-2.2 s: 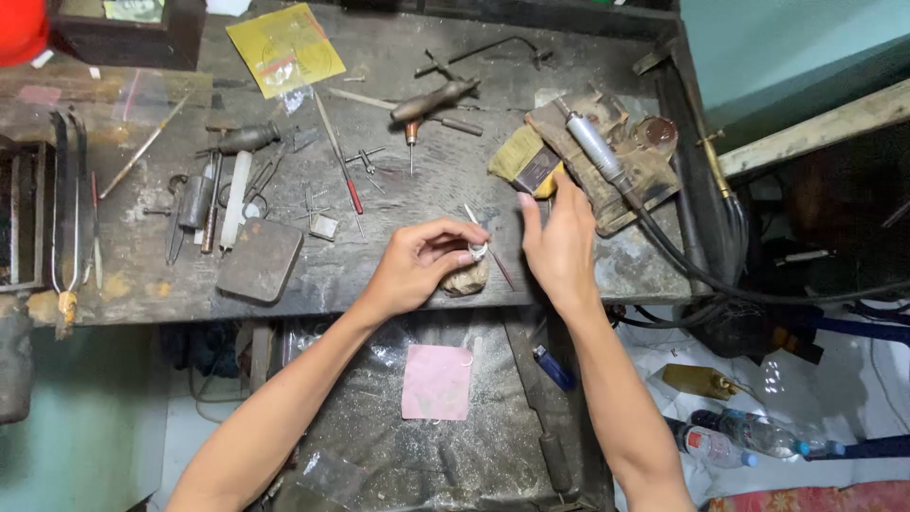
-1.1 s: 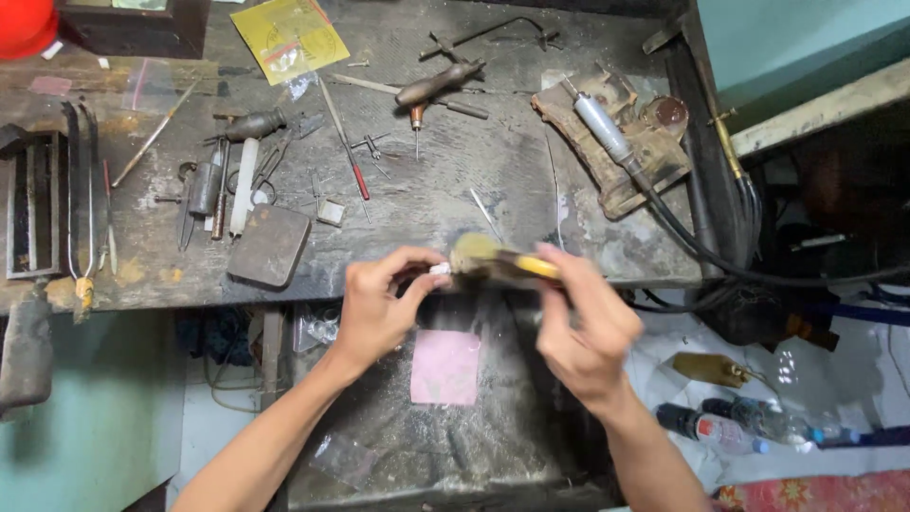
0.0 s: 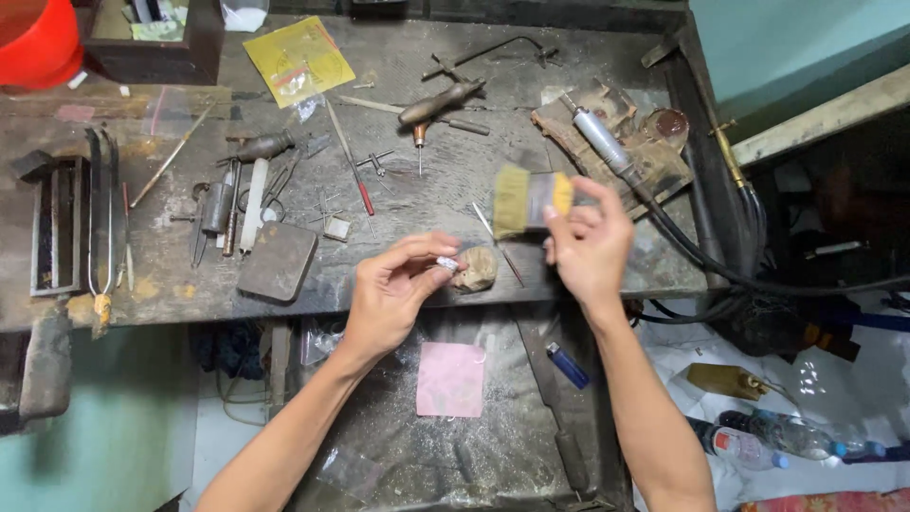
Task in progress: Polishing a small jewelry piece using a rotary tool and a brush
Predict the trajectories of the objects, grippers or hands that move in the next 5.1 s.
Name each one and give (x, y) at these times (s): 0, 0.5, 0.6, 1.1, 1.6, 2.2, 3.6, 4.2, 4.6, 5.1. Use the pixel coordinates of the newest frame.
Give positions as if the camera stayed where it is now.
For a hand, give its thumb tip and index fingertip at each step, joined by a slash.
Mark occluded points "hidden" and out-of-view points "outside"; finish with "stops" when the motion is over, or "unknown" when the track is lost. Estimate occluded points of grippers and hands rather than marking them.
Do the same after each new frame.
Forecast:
small silver ring: (446, 263) (465, 276) (470, 285) (485, 289) (475, 292) stops
yellow-handled brush: (532, 201) (514, 188) stops
left hand: (449, 269)/(450, 250) (464, 285)/(460, 259) (469, 290)/(468, 275) (465, 285)/(469, 279) (475, 301)/(475, 277) (470, 301)/(465, 254) (467, 307)/(464, 251) (467, 311)/(479, 285) (467, 307)/(473, 284) (469, 304)/(472, 278)
right hand: (552, 208)/(583, 174) (476, 281)/(483, 270) (479, 287)/(483, 277) (479, 293)/(491, 295) (478, 297)/(480, 301) (480, 296)/(477, 295) (471, 304)/(470, 304) (474, 308)/(481, 308) (478, 301)/(506, 305) (477, 299)/(493, 294)

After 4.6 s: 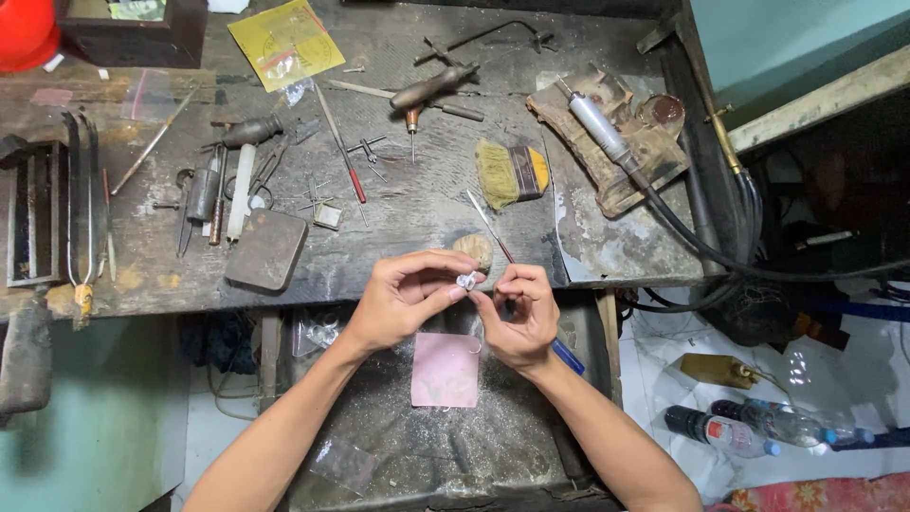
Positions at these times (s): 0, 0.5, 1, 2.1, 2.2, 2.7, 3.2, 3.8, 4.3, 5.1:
left hand: (464, 293)/(470, 269) (466, 290)/(469, 264) (471, 293)/(472, 270) (467, 298)/(455, 233) (469, 298)/(457, 233) (470, 300)/(461, 233) (467, 298)/(461, 238) (472, 296)/(467, 276) (466, 295)/(455, 275) (464, 292)/(441, 278)
right hand: (475, 288)/(504, 291) (474, 285)/(491, 281) (472, 293)/(465, 289) (455, 300)/(445, 282) (457, 298)/(446, 278) (459, 297)/(452, 280) (457, 301)/(450, 278) (463, 304)/(462, 287) (471, 294)/(469, 286) (496, 143)/(493, 129)

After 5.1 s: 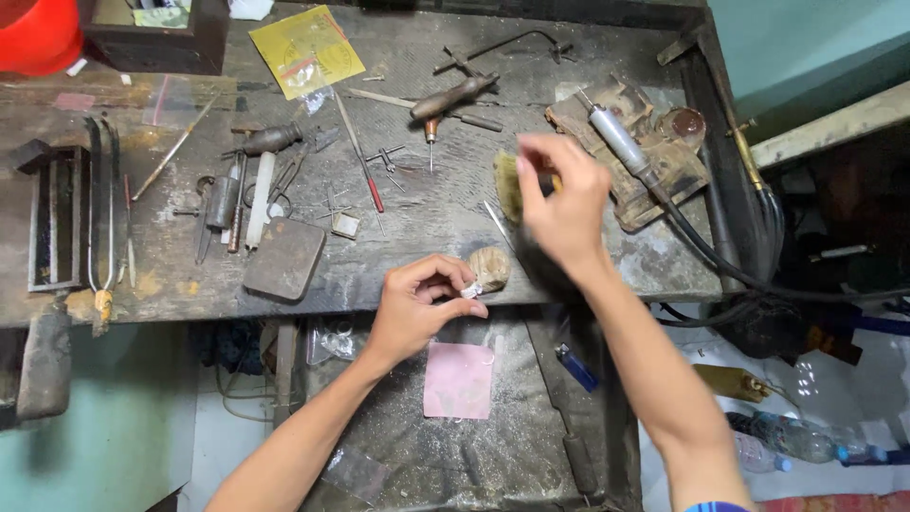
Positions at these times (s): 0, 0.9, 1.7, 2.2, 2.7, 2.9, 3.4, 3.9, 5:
small silver ring: (472, 290) (460, 265) (462, 283) (470, 266) (503, 247) stops
dark-handled graver: (222, 199) (222, 199) (222, 199) (337, 147) (552, 249) (544, 256) (538, 255) (531, 253) (513, 249)
left hand: (484, 306)/(461, 291) (466, 275)/(460, 273) (472, 290)/(459, 289) (472, 277)/(471, 263) (498, 250)/(506, 245) (495, 250)/(506, 242) (494, 253)/(506, 243) (497, 252)/(506, 244) (499, 254)/(497, 251)
right hand: (520, 157)/(519, 143) (435, 142)/(435, 144) (269, 190)/(214, 181) (325, 152)/(327, 133) (558, 252)/(544, 237) (540, 262)/(530, 242) (532, 259)/(524, 251) (529, 256)/(520, 250) (521, 254)/(522, 254)

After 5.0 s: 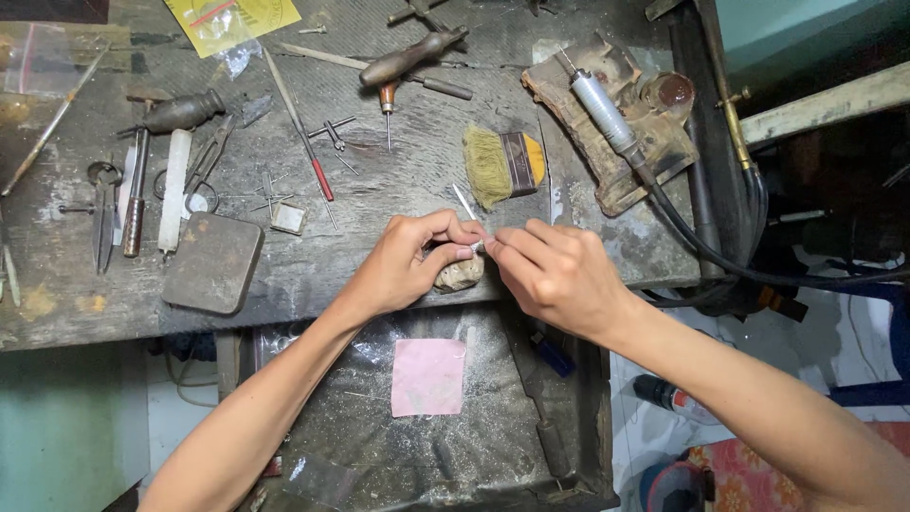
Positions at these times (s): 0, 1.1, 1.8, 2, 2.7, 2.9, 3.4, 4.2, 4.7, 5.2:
small silver ring: (476, 246) (477, 244) (466, 231) (465, 231) (478, 246) (478, 245) (478, 244) (479, 245) (480, 245) (470, 230)
dark-handled graver: (488, 247) (498, 251) (517, 249) (517, 253) (503, 251) (502, 251) (488, 247) (490, 248) (491, 248) (526, 229)
left hand: (472, 251)/(469, 247) (473, 249)/(472, 242) (465, 243)/(471, 213) (465, 244)/(469, 214) (471, 246)/(484, 234) (470, 249)/(480, 237) (473, 249)/(473, 244) (473, 253)/(476, 246) (474, 252)/(477, 246) (465, 244)/(470, 215)
right hand: (498, 253)/(498, 252) (506, 255)/(499, 249) (521, 247)/(513, 252) (522, 248)/(509, 255) (518, 254)/(507, 258) (515, 256)/(505, 255) (505, 260)/(493, 258) (500, 262)/(488, 254) (511, 269)/(491, 255) (491, 240)/(488, 233)

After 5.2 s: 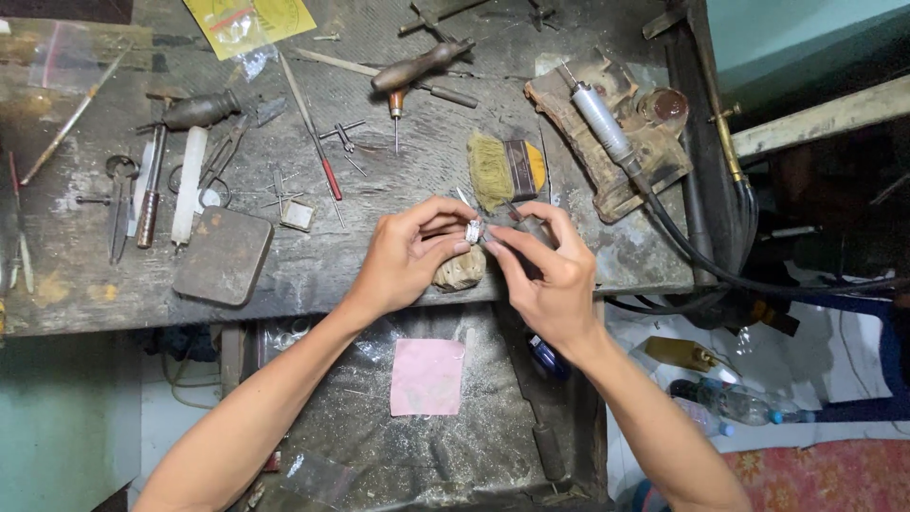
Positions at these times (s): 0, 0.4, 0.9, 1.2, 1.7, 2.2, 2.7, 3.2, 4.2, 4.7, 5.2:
small silver ring: (473, 230) (475, 232) (474, 232) (473, 232) (475, 234) (472, 233) (470, 232) (467, 240) (468, 241) (451, 229) (444, 230)
dark-handled graver: (528, 229) (522, 236) (522, 242) (530, 261) (519, 274) (510, 271) (504, 272) (507, 279) (511, 281) (520, 202) (202, 178)
left hand: (468, 244)/(474, 216) (469, 245)/(476, 218) (471, 245)/(475, 217) (471, 245)/(472, 214) (474, 248)/(477, 215) (471, 247)/(472, 214) (470, 248)/(469, 213) (469, 248)/(465, 226) (467, 246)/(469, 223) (466, 244)/(454, 212) (444, 243)/(437, 212)
right hand: (494, 240)/(491, 232) (486, 240)/(484, 236) (486, 241)/(485, 235) (507, 248)/(516, 214) (500, 261)/(506, 232) (496, 260)/(495, 234) (488, 262)/(485, 241) (484, 266)/(475, 242) (488, 268)/(476, 243) (501, 197)/(501, 158) (242, 185)/(201, 163)

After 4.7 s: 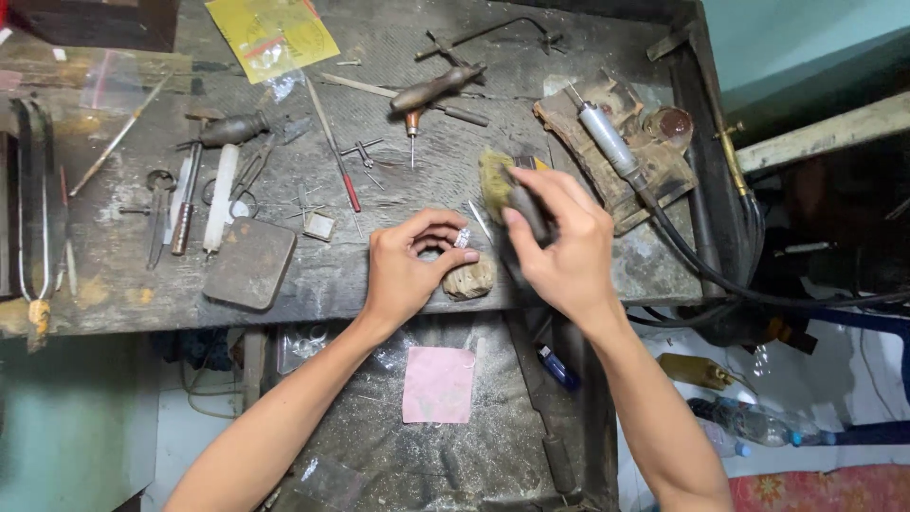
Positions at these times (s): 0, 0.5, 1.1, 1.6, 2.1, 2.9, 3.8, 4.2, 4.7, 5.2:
small silver ring: (462, 238) (458, 239) (453, 230) (458, 231) (445, 231) (444, 241) stops
dark-handled graver: (528, 212) (231, 191) (196, 187) (194, 172) stops
silver rotary tool handpiece: (606, 138) (606, 138) (606, 138) (606, 138) (606, 138) (515, 310) (469, 326) (489, 321) (527, 315) (517, 317)
metal T-shaped chuck key: (361, 151) (361, 151) (361, 151) (361, 151) (361, 151) (361, 151) (433, 261) (477, 328) (490, 315) (469, 317)
left hand: (477, 253)/(465, 222) (455, 252)/(449, 223) (461, 245)/(453, 210) (468, 243)/(457, 211) (449, 244)/(456, 217) (449, 355)/(452, 313) (437, 337)/(432, 312) (456, 329)/(451, 308) (478, 320)/(482, 306) (458, 327)/(453, 331)
right hand: (510, 208)/(509, 171) (269, 197)/(233, 177) (248, 181)/(198, 167) (537, 224)/(536, 218) (560, 176)/(571, 143) (539, 334)/(554, 304) (375, 183)/(367, 169) (502, 327)/(495, 316) (498, 327)/(506, 319) (482, 335)/(474, 313)

